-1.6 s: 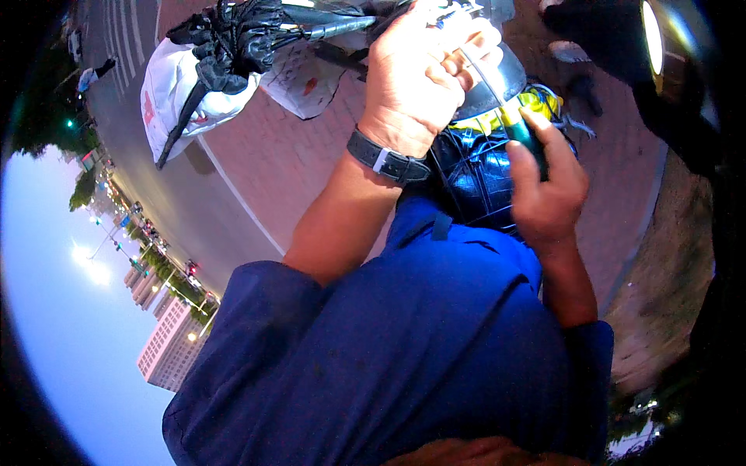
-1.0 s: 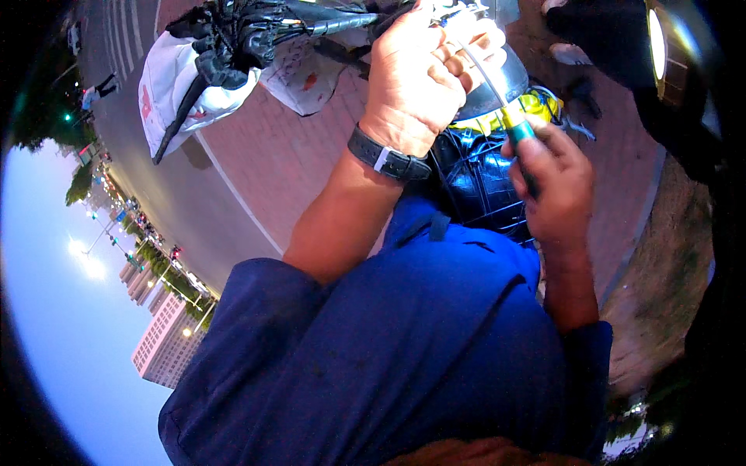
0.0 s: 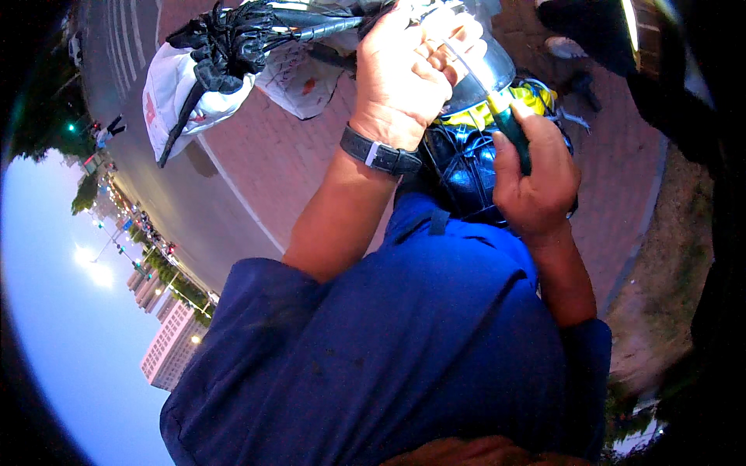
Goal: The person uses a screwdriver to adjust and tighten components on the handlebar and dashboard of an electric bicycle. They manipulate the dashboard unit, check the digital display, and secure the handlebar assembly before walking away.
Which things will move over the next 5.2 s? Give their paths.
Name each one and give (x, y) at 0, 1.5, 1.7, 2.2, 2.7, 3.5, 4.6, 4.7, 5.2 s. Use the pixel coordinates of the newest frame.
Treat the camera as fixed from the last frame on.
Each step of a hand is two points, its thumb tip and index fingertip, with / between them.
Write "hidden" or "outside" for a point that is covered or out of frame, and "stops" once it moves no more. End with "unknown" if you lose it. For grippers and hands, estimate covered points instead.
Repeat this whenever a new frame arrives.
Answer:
green and yellow screwdriver: (497, 103) (499, 102) (500, 103) (497, 101) (495, 101) (492, 102) (491, 102) (498, 108) (549, 103)
left hand: (414, 4)/(440, 9) (420, 9)/(438, 11) (420, 8)/(444, 14) (410, 6)/(438, 11) (402, 2)/(440, 7) (386, 5)/(438, 9) (408, 1)/(443, 4) (402, 2)/(442, 3) (388, 11)/(449, 25)
right hand: (508, 134)/(521, 106) (507, 138)/(526, 108) (510, 130)/(503, 125) (512, 126)/(510, 114) (501, 132)/(515, 104) (513, 120)/(498, 117) (511, 124)/(494, 129) (515, 132)/(499, 125) (542, 131)/(537, 125)

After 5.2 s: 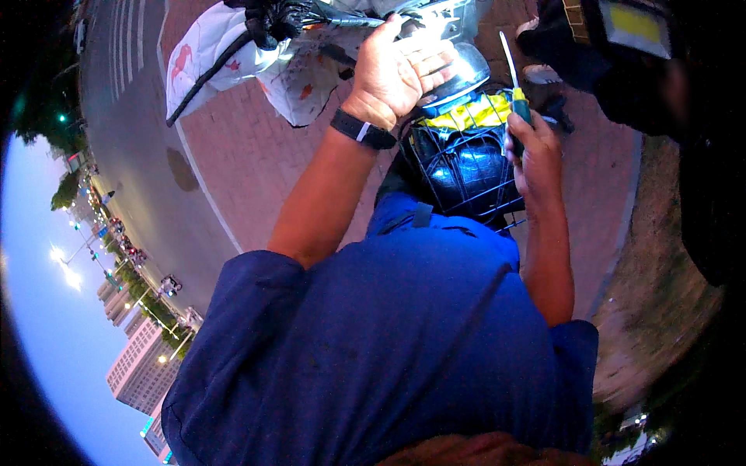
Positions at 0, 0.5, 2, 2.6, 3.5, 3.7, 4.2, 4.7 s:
green and yellow screwdriver: (518, 94) (494, 10) hidden (532, 53) (542, 92) (538, 89) (534, 89) (551, 87)
black dashboard display unit: (436, 21) (435, 26) (400, 37) (431, 44) (501, 109) (486, 95) (485, 91) (490, 84)
left hand: (393, 15)/(437, 34) (402, 45)/(388, 40) outside (364, 71)/(374, 52) (419, 48)/(428, 35) (425, 51)/(432, 40) (420, 59)/(434, 46) (429, 63)/(432, 28)
right hand: (513, 116)/(508, 114) (481, 30)/(483, 27) outside (488, 49)/(490, 50) (526, 102)/(507, 82) (527, 101)/(506, 84) (527, 96)/(503, 81) (539, 91)/(518, 78)

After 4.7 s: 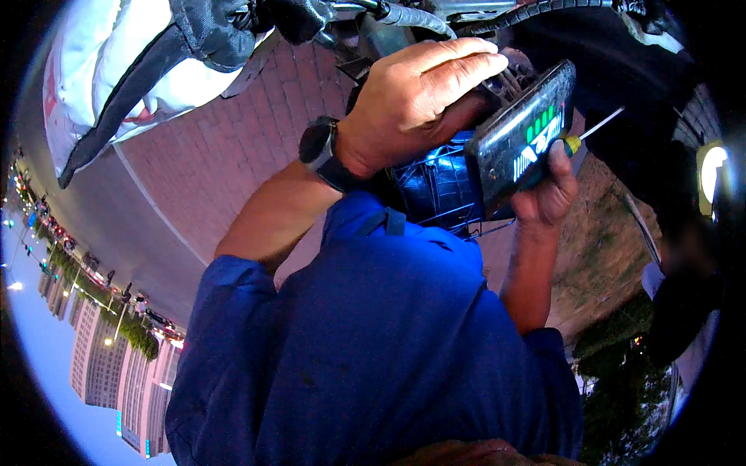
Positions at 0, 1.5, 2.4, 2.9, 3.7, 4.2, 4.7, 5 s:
green and yellow screwdriver: (572, 144) (585, 143) (532, 112) (520, 127) (509, 107) (535, 88) (549, 100) (536, 105)
black dashboard display unit: (525, 135) (510, 114) (475, 59) hidden hidden hidden (504, 44) (462, 42)
left hand: (471, 95)/(506, 65) (479, 92)/(479, 47) (436, 34)/(454, 25) (450, 32)/(454, 23) (441, 22)/(443, 15) outside outside outside
right hand: (562, 149)/(536, 111) (562, 127)/(550, 103) (576, 50)/(557, 50) (574, 66)/(556, 52) (569, 56)/(543, 56) (563, 52)/(535, 47) (577, 70)/(552, 51) (562, 59)/(542, 38)

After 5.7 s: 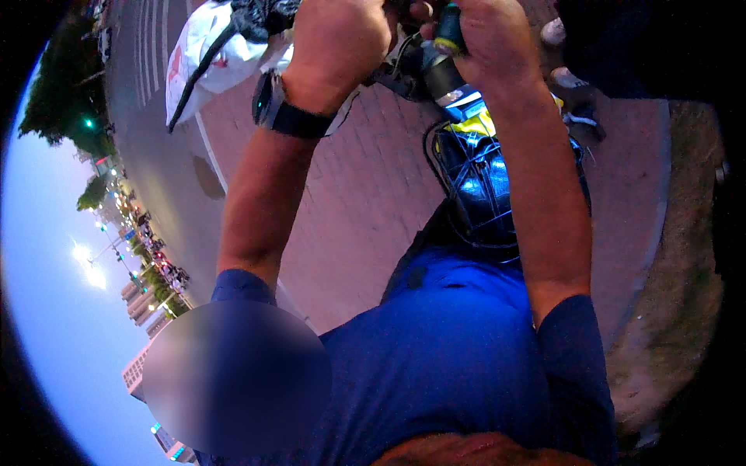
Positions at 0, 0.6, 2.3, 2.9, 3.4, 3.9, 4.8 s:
green and yellow screwdriver: (450, 23) hidden (450, 31) (431, 45) (424, 49) (409, 39) (436, 93)
black dashboard display unit: (415, 2) outside (406, 5) outside outside outside (364, 8)
left hand: outside (362, 6)/outside outside outside outside outside outside
right hand: outside outside (455, 29)/(453, 27) (427, 57)/(427, 36) (431, 71)/(429, 51) (417, 50)/(415, 42) (436, 93)/(435, 67)

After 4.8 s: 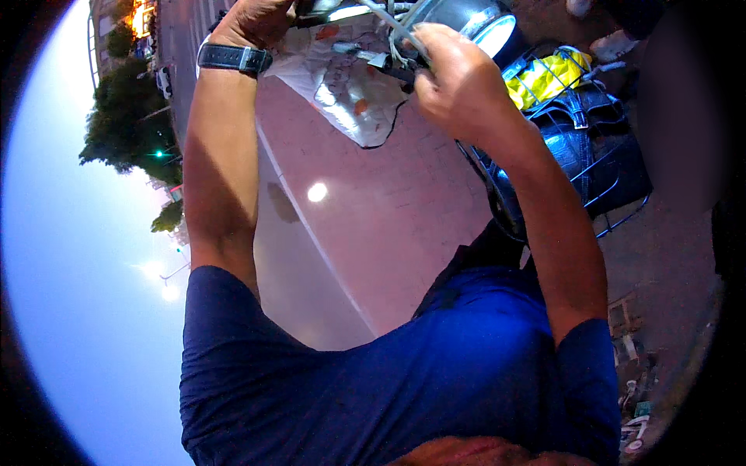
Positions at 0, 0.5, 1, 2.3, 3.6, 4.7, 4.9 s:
green and yellow screwdriver: (422, 64) (557, 144) (611, 191) (541, 234) (647, 246) hidden hidden
black dashboard display unit: (321, 6) outside outside outside hidden hidden hidden
left hand: outside outside outside (305, 67)/(289, 38) (551, 163)/(533, 108) (513, 157)/(467, 138) (508, 157)/(464, 140)
right hand: (421, 64)/(412, 39) (531, 147)/(529, 128) (585, 192)/(584, 178) (524, 228)/(537, 215) (641, 235)/(640, 229) (585, 68)/(587, 68) (582, 62)/(584, 64)

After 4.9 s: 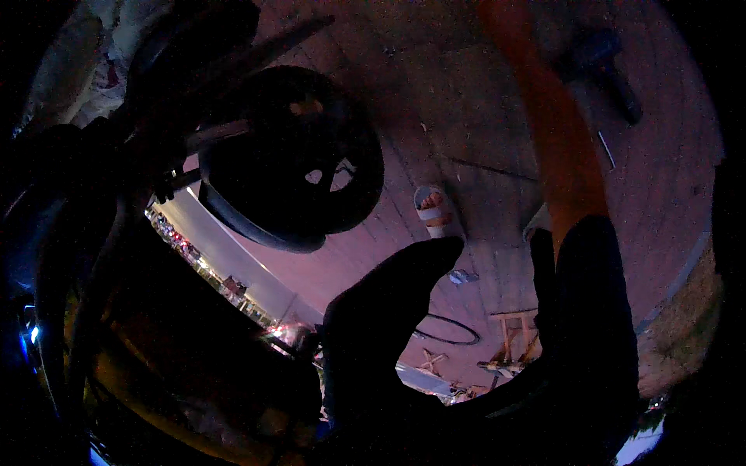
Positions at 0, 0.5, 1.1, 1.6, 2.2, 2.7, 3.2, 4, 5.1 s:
green and yellow screwdriver: hidden hidden (506, 375) outside outside (137, 456) (93, 414) hidden hidden
thin flat metal strip: hidden (496, 14) (583, 339) hidden outside (103, 450) hidden hidden hidden
left hand: (147, 386)/(126, 331) (149, 387)/(126, 336) (153, 391)/(109, 354) (137, 454)/(101, 417) unknown
right hand: (485, 2)/(489, 6) (493, 26)/(500, 31) (508, 354)/(512, 331) outside outside (113, 433)/(112, 423) (85, 412)/(82, 398) unknown

